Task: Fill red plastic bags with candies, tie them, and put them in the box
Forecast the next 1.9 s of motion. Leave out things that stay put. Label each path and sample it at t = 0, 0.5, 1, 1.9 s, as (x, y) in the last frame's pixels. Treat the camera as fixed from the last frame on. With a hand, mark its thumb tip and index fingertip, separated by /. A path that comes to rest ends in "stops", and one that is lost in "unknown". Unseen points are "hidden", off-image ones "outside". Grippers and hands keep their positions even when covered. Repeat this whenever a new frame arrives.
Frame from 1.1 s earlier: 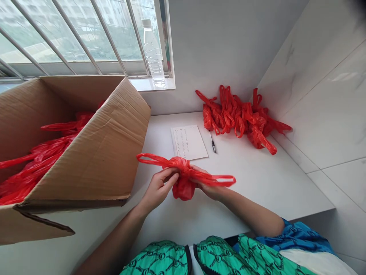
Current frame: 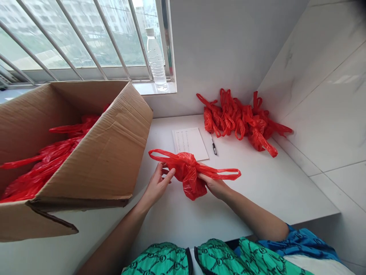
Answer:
tied red plastic bag: (189, 173) (182, 190) (178, 183) (185, 182)
left hand: (174, 169)/(173, 164) (177, 178)/(170, 161) (165, 167)/(161, 151) (188, 188)/(190, 169)
right hand: (195, 170)/(189, 164) (191, 186)/(184, 184) (195, 186)/(198, 187) (197, 189)/(202, 191)

